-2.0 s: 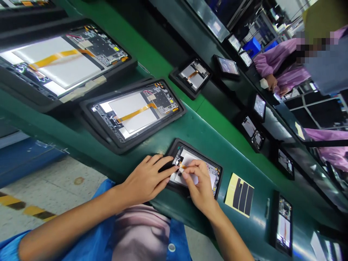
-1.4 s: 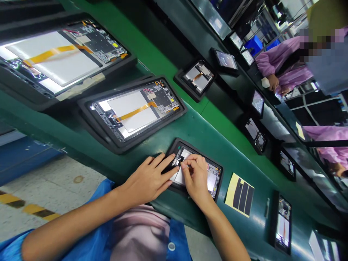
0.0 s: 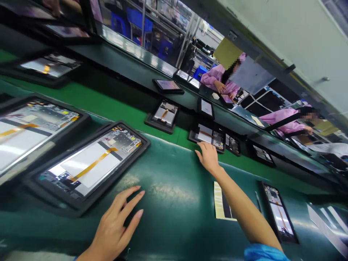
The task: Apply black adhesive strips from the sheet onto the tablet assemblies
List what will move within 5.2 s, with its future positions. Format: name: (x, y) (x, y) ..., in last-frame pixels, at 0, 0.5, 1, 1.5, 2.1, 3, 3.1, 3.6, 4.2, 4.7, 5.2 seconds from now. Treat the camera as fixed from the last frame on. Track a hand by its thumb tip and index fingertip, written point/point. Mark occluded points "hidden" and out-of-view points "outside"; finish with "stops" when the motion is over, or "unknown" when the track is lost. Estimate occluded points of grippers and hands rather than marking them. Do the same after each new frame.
open tablet assembly in black tray: (207, 138) (220, 145) stops
open tablet assembly in black tray: (163, 115) (167, 116) (175, 155) (186, 216) (182, 212) (179, 210) stops
left hand: (136, 210)/(144, 193) (140, 205)/(144, 188) (170, 169)/(167, 171) unknown
right hand: (197, 148)/(196, 143) (170, 132)/(170, 130) (167, 189)/(169, 181) (194, 233)/(188, 234) (162, 226)/(163, 209) (161, 231)/(162, 210) (161, 230)/(162, 209) (161, 235)/(161, 213) (160, 234)/(161, 211) (157, 237)/(159, 210) (224, 194)/(220, 192)

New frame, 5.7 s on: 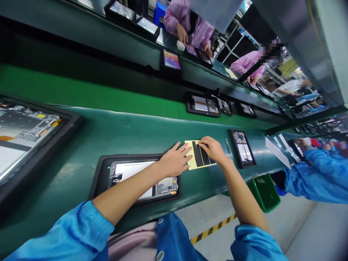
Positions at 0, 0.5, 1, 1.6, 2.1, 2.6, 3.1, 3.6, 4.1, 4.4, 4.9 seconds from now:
yellow sheet of black adhesive strips: (200, 154) (199, 154) (200, 152) (197, 145) stops
small black adhesive strip: hidden (199, 148) (204, 147) (201, 143) (204, 131) (197, 134) (113, 191) (119, 181) (120, 179) (118, 180) hidden
left hand: (190, 168)/(191, 158) (189, 166)/(191, 156) (189, 166)/(190, 157) (195, 173)/(199, 161) (198, 176)/(200, 161) (195, 174)/(195, 169) (81, 199)/(93, 191) (97, 207)/(110, 195) (116, 206)/(122, 187) (119, 206)/(123, 185) (72, 213)/(69, 190)
right hand: (200, 143)/(198, 145) (199, 143)/(198, 145) (208, 144)/(208, 146) (206, 138)/(206, 142) (204, 128)/(204, 131) (200, 131)/(200, 135) (116, 188)/(115, 192) (122, 182)/(122, 186) (124, 179)/(123, 184) (132, 175)/(131, 180) (145, 211)/(133, 206)

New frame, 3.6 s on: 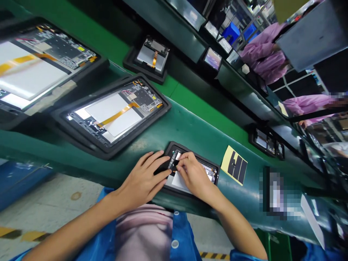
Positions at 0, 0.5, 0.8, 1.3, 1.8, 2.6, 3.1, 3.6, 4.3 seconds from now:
open tablet assembly in black tray: (189, 173) (189, 173) (189, 173) (189, 172) (218, 105) (240, 109) stops
open tablet assembly in black tray: (151, 58) (151, 58) (151, 58) (151, 58) (151, 58) (178, 72) (203, 110) (217, 174) (191, 174)
left hand: (163, 177)/(171, 173) (170, 184)/(176, 171) (171, 184)/(178, 169) (152, 173)/(163, 157) (149, 173)/(159, 162) (169, 156)/(174, 143) (188, 118)/(188, 120) unknown
right hand: (179, 167)/(178, 170) (181, 166)/(179, 169) (191, 167)/(189, 170) (190, 200)/(182, 191) (204, 117)/(212, 102) (180, 97)/(184, 80) (188, 132)/(209, 108) (223, 184)/(252, 167) (177, 185)/(181, 168)

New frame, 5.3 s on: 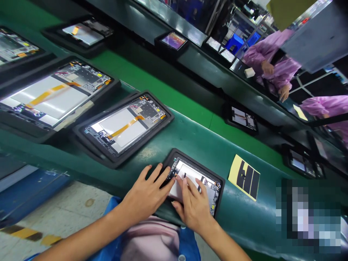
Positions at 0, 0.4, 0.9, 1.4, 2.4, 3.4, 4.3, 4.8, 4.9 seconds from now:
small black adhesive strip: (185, 175) (185, 175) (185, 175) (183, 174) (183, 174) (183, 174) (196, 188) (177, 172) (177, 172)
left hand: (169, 191)/(174, 178) (169, 191)/(174, 179) (170, 192)/(175, 179) (169, 193)/(175, 180) (169, 193)/(176, 179) (169, 193)/(176, 179) (169, 190)/(176, 178) (160, 188)/(169, 179) (163, 190)/(171, 180)
right hand: (176, 202)/(179, 179) (178, 200)/(182, 180) (182, 198)/(182, 179) (182, 199)/(179, 178) (184, 199)/(180, 179) (183, 197)/(180, 178) (188, 191)/(185, 179) (178, 176)/(176, 179) (179, 175)/(177, 177)

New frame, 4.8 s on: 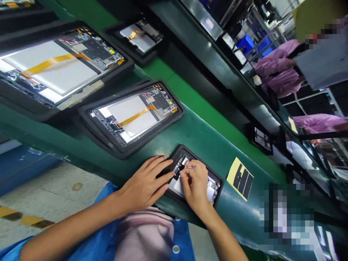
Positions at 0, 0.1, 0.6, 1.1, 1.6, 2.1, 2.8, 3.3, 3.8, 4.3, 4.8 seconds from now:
open tablet assembly in black tray: (192, 178) (192, 178) (192, 178) (192, 180) (214, 120) (238, 135) stops
open tablet assembly in black tray: (134, 115) (134, 115) (134, 115) (134, 115) (133, 113) (187, 177) (197, 189) stops
left hand: (166, 183)/(175, 175) (169, 185)/(176, 175) (174, 188)/(182, 174) (168, 180)/(176, 168) (147, 141)/(141, 142) (168, 196)/(169, 197) (181, 171)/(177, 171) (180, 170)/(177, 170) (178, 187)/(185, 177) stops
right hand: (183, 173)/(181, 175) (183, 172)/(181, 173) (187, 170)/(185, 169) (190, 210)/(190, 207) (225, 140)/(227, 135) (237, 185)/(240, 180) (180, 193)/(186, 179) (184, 193)/(187, 179) (181, 192)/(186, 177) (179, 196)/(184, 177) (179, 194)/(183, 176)

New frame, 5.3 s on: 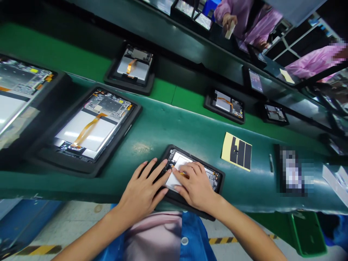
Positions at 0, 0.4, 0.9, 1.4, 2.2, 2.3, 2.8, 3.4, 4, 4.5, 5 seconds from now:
open tablet assembly in black tray: (191, 179) (191, 179) (191, 179) (188, 179) (184, 171) stops
small black adhesive strip: hidden hidden hidden hidden hidden hidden (239, 152) (238, 153) (239, 149) (244, 144) (183, 177)
left hand: (165, 185)/(172, 171) (164, 185)/(173, 171) (165, 185)/(173, 171) (161, 187)/(172, 170) (223, 172)/(224, 162) (228, 169)/(228, 160) (227, 166)/(228, 157) (227, 166)/(229, 157) (228, 167)/(229, 157) (229, 161)/(231, 155) (166, 150)/(172, 144)
right hand: (173, 187)/(171, 170) (173, 180)/(171, 169) (175, 184)/(173, 169) (194, 213)/(193, 202) (237, 145)/(236, 145) (236, 145)/(235, 146) (239, 144)/(237, 146) (237, 145)/(234, 147) (242, 141)/(240, 145) (248, 139)/(246, 144) (187, 173)/(184, 175)

